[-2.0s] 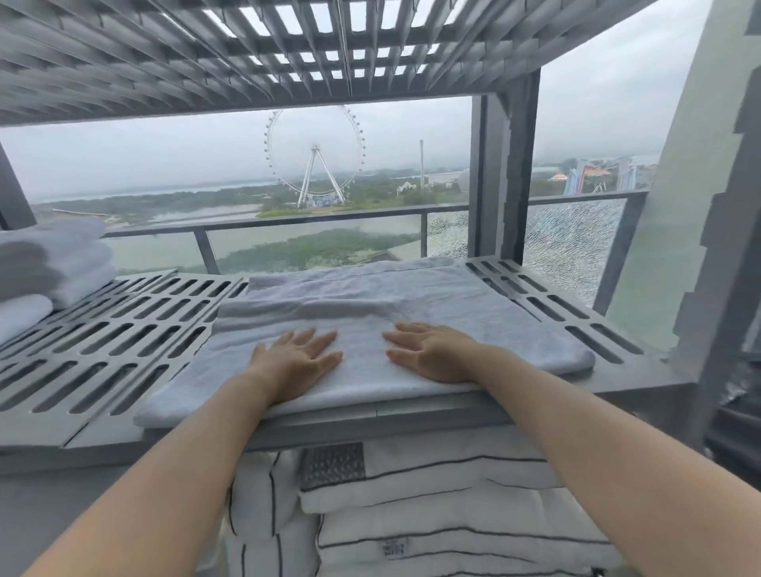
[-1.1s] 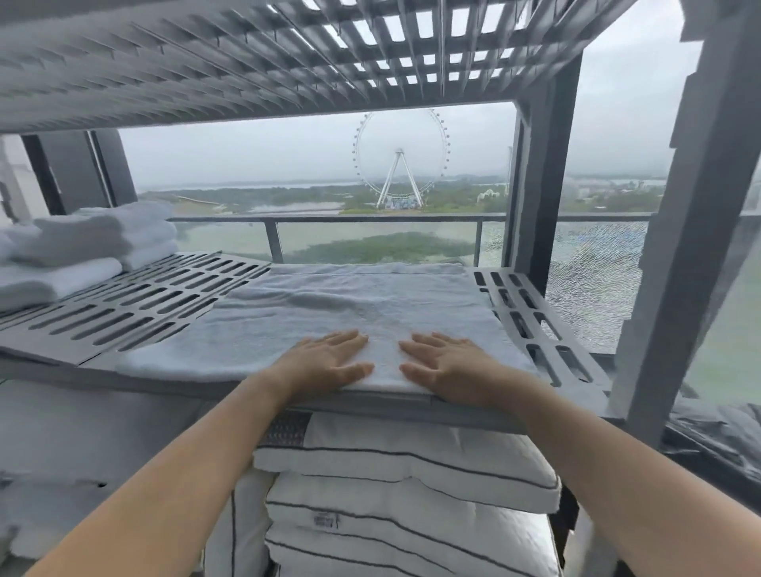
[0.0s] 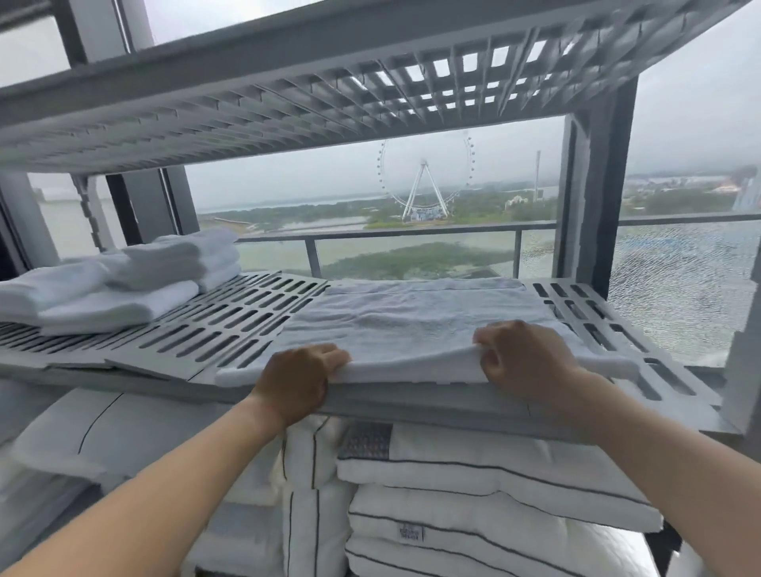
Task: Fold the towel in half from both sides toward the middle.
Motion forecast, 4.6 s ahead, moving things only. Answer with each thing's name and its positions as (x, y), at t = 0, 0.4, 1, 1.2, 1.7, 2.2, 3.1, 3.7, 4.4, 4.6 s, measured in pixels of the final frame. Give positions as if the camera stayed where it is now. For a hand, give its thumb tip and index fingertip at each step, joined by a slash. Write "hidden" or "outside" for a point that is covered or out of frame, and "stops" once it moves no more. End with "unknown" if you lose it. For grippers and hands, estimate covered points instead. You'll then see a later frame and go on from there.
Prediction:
white towel: (416, 326) (417, 313) (421, 311) (423, 313) (424, 316) (427, 315) (416, 299) (414, 308) (415, 314) (414, 316)
left hand: (323, 368)/(344, 362) (330, 295)/(349, 287) (358, 297)/(365, 306) (376, 301)/(374, 309) (394, 299)/(388, 306) (396, 293)/(398, 291) (353, 327)/(376, 313) (338, 339)/(360, 322) (358, 304)/(361, 312) (354, 304)/(357, 299)
right hand: (486, 351)/(487, 355) (480, 288)/(484, 295) (464, 286)/(466, 296) (460, 297)/(463, 303) (448, 292)/(460, 299) (460, 290)/(455, 289) (449, 330)/(430, 310) (503, 326)/(458, 315) (461, 302)/(452, 298) (465, 298)/(462, 299)

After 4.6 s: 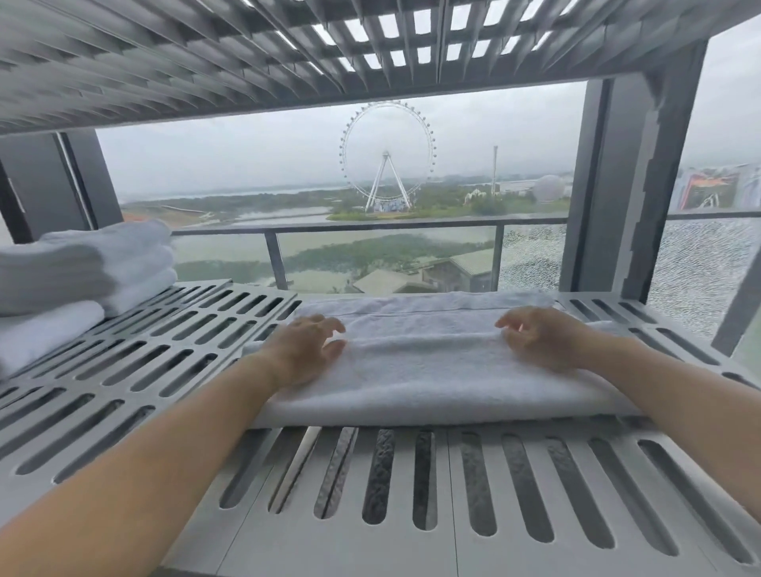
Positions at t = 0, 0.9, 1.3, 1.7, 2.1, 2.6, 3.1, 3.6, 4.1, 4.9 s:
white towel: (430, 356) (452, 385) (462, 440) (450, 415) (438, 373) (446, 366) (438, 355) (442, 351) (443, 351) (436, 355)
left hand: (343, 340)/(345, 331) (322, 429)/(288, 400) (280, 495)/(245, 480) (309, 415)/(259, 430) (338, 358)/(307, 362) (341, 354)/(337, 353) (347, 337)/(338, 330) (437, 378)/(442, 352) (440, 381)/(442, 350) (495, 329)/(477, 335)
right hand: (503, 329)/(494, 328) (606, 351)/(654, 403) (651, 379)/(733, 461) (601, 340)/(665, 400) (525, 320)/(577, 349) (529, 351)/(539, 355) (520, 341)/(534, 345) (456, 375)/(431, 352) (464, 363)/(443, 349) (534, 328)/(574, 338)

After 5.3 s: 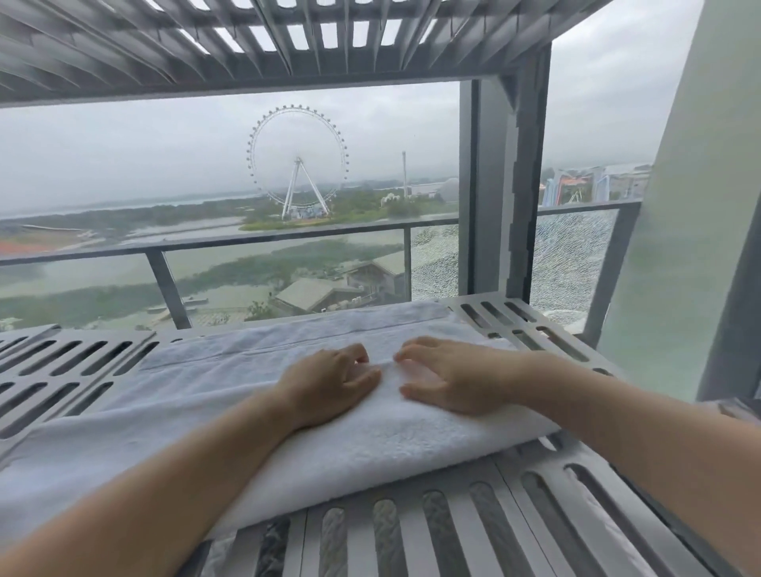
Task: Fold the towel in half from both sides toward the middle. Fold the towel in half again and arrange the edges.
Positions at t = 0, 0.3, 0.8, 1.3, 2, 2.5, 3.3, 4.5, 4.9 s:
white towel: (297, 395) (291, 402) (309, 397) (297, 407) (282, 401) (295, 399) (323, 394) (267, 482) (260, 503)
left hand: (380, 367)/(369, 362) (378, 372)/(375, 354) (446, 423)/(432, 364) (356, 447)/(368, 385) (125, 434)/(147, 396) (189, 386)/(187, 387) (261, 333)/(272, 319) outside/(12, 536) outside
right hand: (399, 391)/(392, 355) (434, 409)/(423, 367) (440, 415)/(426, 372) (430, 408)/(418, 371) (262, 421)/(275, 373) (304, 365)/(323, 370) (356, 333)/(351, 302) (482, 407)/(456, 399) (422, 457)/(370, 434)

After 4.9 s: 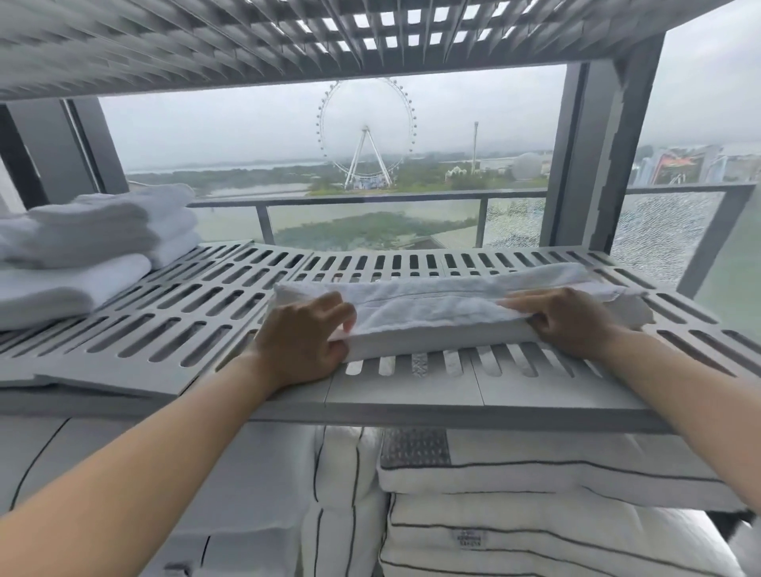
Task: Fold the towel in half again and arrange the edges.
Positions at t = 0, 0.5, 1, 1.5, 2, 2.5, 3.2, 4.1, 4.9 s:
white towel: (446, 313) (447, 298) (448, 297) (437, 292) (430, 281) (428, 285) (426, 286) (449, 281) (438, 279)
left hand: (339, 344)/(343, 328) (346, 301)/(374, 284) (388, 287)/(395, 280) (427, 280)/(427, 264) (426, 272)/(421, 255) (496, 254)/(493, 243) (479, 266)/(467, 254) (384, 272)/(376, 259) (331, 274)/(340, 269)
right hand: (532, 312)/(499, 297) (517, 306)/(504, 298) (468, 264)/(464, 276) (434, 281)/(440, 265) (438, 268)/(442, 257) (499, 259)/(499, 255) (505, 266)/(506, 250) (391, 271)/(393, 261) (356, 270)/(353, 268)

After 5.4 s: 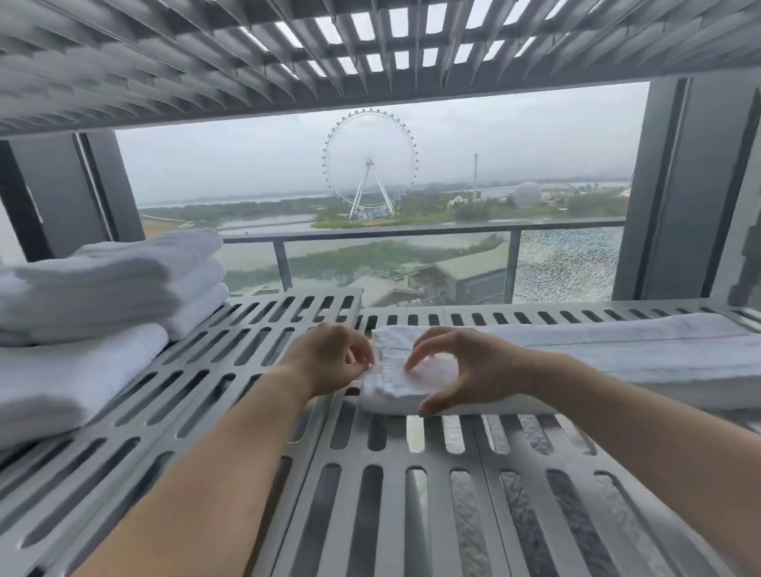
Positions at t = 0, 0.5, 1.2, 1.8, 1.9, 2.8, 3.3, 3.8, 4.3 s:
white towel: (565, 363) (558, 365) (557, 364) (557, 365) (558, 365) (556, 368) (554, 370) (574, 370) (602, 372)
left hand: (367, 364)/(375, 364) (378, 378)/(379, 373) (384, 352)/(395, 346) (374, 373)/(350, 384) (370, 373)/(351, 387) (372, 366)/(386, 367) (388, 351)/(396, 350) (466, 386)/(461, 366) (479, 397)/(511, 362)
right hand: (417, 412)/(403, 372) (401, 402)/(394, 371) (418, 386)/(435, 376) (405, 376)/(415, 370) (394, 371)/(405, 368) (401, 392)/(392, 384) (410, 374)/(390, 378) (467, 356)/(448, 347) (585, 402)/(570, 371)

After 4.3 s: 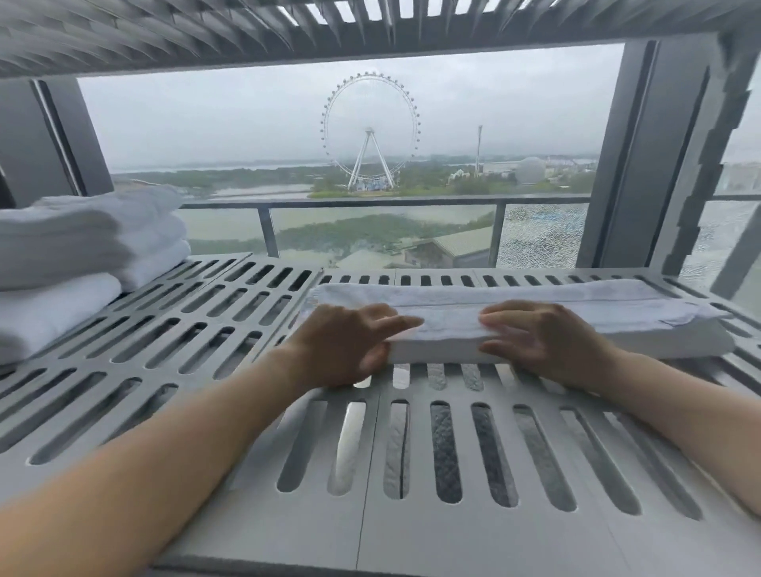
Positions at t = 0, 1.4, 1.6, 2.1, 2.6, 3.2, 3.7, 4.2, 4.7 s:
left hand: (389, 342)/(423, 312) (479, 298)/(476, 287) (465, 310)/(455, 290) (396, 308)/(368, 285) (394, 306)/(361, 282) (356, 316)/(338, 294) (319, 313)/(316, 306) (323, 311)/(283, 289) (326, 296)/(301, 285)
right hand: (480, 347)/(478, 322) (482, 288)/(466, 282) (460, 301)/(448, 288) (453, 306)/(453, 289) (468, 298)/(467, 312) (451, 319)/(446, 323) (452, 315)/(453, 329) (407, 323)/(405, 302) (469, 322)/(462, 309)

